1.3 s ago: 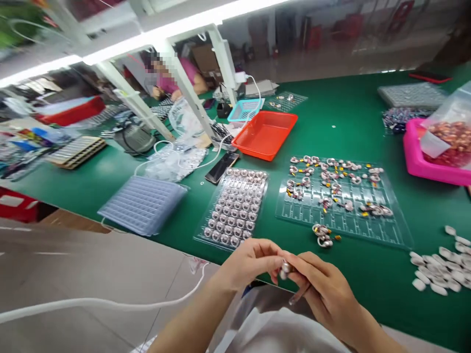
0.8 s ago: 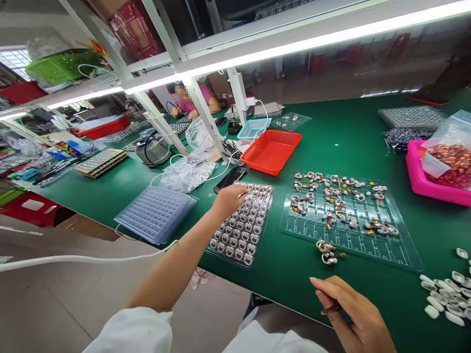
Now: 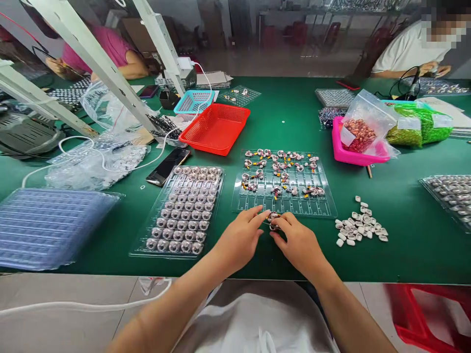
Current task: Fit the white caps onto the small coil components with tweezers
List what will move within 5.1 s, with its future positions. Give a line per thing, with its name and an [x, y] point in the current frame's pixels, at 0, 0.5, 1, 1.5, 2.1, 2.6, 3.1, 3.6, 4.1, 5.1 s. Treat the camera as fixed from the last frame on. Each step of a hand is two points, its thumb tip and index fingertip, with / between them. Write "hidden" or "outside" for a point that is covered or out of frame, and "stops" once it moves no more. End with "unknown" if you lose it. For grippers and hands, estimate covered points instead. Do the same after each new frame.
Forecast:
metal tweezers: [278, 229] [299, 244] [308, 252] [293, 249] [298, 254] [305, 247] [298, 246] [295, 247] [296, 254] [303, 267]
small silver-white coil component: [273, 226] [292, 243] [294, 249] [281, 248] [279, 266] [283, 252] [282, 250] [281, 251] stops
left hand: [258, 230]/[269, 214] [275, 236]/[282, 226] [290, 258]/[292, 242] [277, 252]/[280, 252] [284, 254]/[278, 253] [279, 258]/[281, 249] [278, 251]/[281, 246] [276, 248]/[278, 243] [275, 252]/[281, 246] [280, 254]/[290, 245]
right hand: [278, 233]/[272, 226] [297, 248]/[295, 247] [298, 253]/[298, 253] [286, 248]/[286, 254] [284, 262]/[280, 266] [288, 253]/[285, 255] [286, 250]/[284, 251] [287, 250]/[280, 250] [288, 257]/[283, 260] [290, 258]/[284, 253]

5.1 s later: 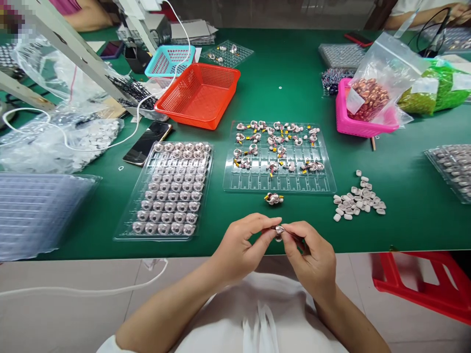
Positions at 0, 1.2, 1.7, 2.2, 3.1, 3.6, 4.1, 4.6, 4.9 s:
small silver-white coil component: [279, 232] [281, 234] [281, 233] [280, 233] [278, 241] [276, 251] [280, 237] stops
left hand: [275, 232]/[287, 223] [277, 237]/[286, 229] [278, 236]/[282, 232] [278, 238]/[284, 231] [281, 244]/[281, 238] [279, 255]/[275, 247] [278, 240]/[279, 238] [274, 239]/[280, 238] [274, 238]/[281, 236]
right hand: [286, 236]/[280, 231] [283, 238]/[281, 233] [284, 238]/[283, 234] [282, 235]/[278, 230] [285, 244]/[279, 242] [282, 253]/[276, 254] [283, 241]/[278, 237] stops

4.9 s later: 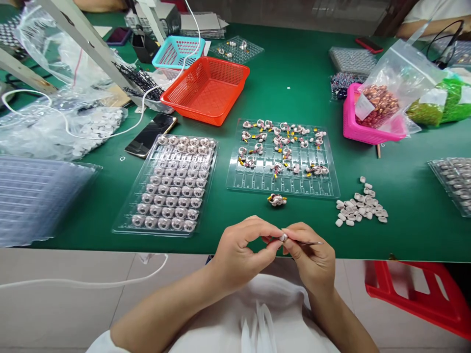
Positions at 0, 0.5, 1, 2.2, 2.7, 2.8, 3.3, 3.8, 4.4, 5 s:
metal tweezers: [311, 244] [302, 251] [304, 260] [311, 256] [310, 254] [310, 255] [302, 259] [303, 265] [299, 253] [287, 254]
small silver-white coil component: [283, 238] [281, 242] [280, 256] [281, 244] [282, 242] [282, 242] [282, 244] [280, 260] [280, 255] [284, 252]
left hand: [278, 240]/[286, 239] [276, 242]/[286, 241] [284, 257]/[279, 255] [279, 244]/[285, 243] [279, 244]/[285, 243] [279, 244]/[285, 243] [280, 246]/[289, 245] [279, 261]/[283, 251] [283, 258]/[289, 248] [286, 248]/[271, 242]
right hand: [284, 242]/[284, 236] [285, 246]/[280, 241] [286, 256]/[278, 254] [284, 247]/[283, 240] [284, 247]/[282, 240] [284, 247]/[282, 240] [286, 248]/[280, 243] [288, 259]/[279, 258] [286, 253]/[279, 252] [295, 246]/[284, 244]

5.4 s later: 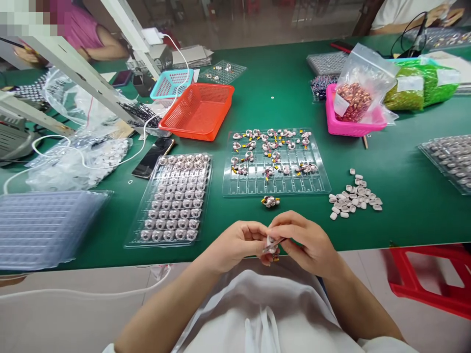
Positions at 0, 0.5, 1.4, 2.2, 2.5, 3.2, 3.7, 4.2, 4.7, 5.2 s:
metal tweezers: [275, 244] [283, 240] [292, 232] [292, 235] [283, 241] [271, 246] [271, 239] [278, 227] [274, 226] [277, 229]
small silver-white coil component: [272, 244] [271, 231] [271, 234] [271, 236] [269, 239] [267, 240] [270, 238] [273, 233] [271, 232] [270, 235]
left hand: [276, 246]/[276, 245] [280, 231]/[275, 224] [271, 232]/[274, 228] [279, 231]/[273, 230] [282, 237]/[274, 236] [275, 241]/[271, 238] [279, 238]/[276, 236] [269, 236]/[272, 234] [262, 236]/[273, 235] [265, 236]/[273, 237]
right hand: [283, 238]/[269, 238] [284, 235]/[278, 231] [278, 237]/[277, 236] [280, 238]/[281, 238] [281, 241]/[273, 238] [278, 245]/[270, 245] [281, 241]/[276, 244] [273, 233]/[274, 238] [271, 231]/[271, 237] [273, 233]/[273, 242]

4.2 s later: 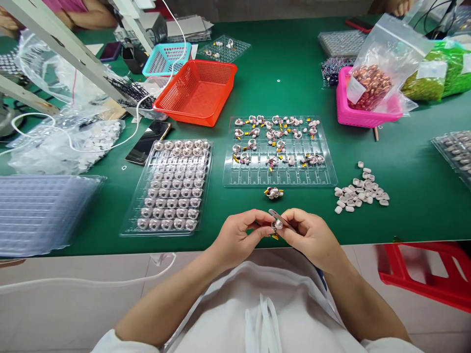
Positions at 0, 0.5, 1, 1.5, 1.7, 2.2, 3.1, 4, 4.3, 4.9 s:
metal tweezers: [282, 220] [278, 218] [280, 222] [288, 230] [289, 231] [272, 244] [349, 226] [323, 243] stops
right hand: [277, 226]/[278, 230] [275, 223]/[274, 230] [277, 226]/[276, 234] [278, 232]/[271, 229] [281, 231]/[277, 231] [283, 238]/[274, 238] [333, 224]/[307, 212] [296, 241]/[296, 232] stops

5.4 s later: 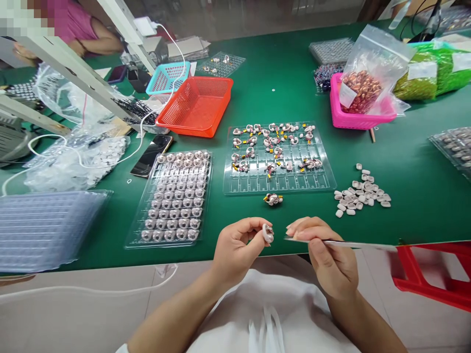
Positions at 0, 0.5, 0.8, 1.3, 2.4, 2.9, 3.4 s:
metal tweezers: [337, 243] [299, 233] [299, 229] [301, 229] [298, 230] [315, 245] [333, 305]
small silver-white coil component: [267, 233] [272, 234] [277, 235] [279, 241] [277, 243] [285, 253] [284, 257]
left hand: [270, 231]/[272, 232] [276, 233]/[277, 228] [277, 235]/[284, 226] [277, 240]/[290, 235] [281, 242]/[289, 239] [282, 252]/[300, 244] [271, 267]/[292, 263]
right hand: [314, 240]/[300, 240] [273, 236]/[275, 235] [279, 230]/[278, 235] [279, 237]/[284, 240] [281, 241]/[288, 242] [285, 248]/[293, 252] [292, 261]/[287, 253]

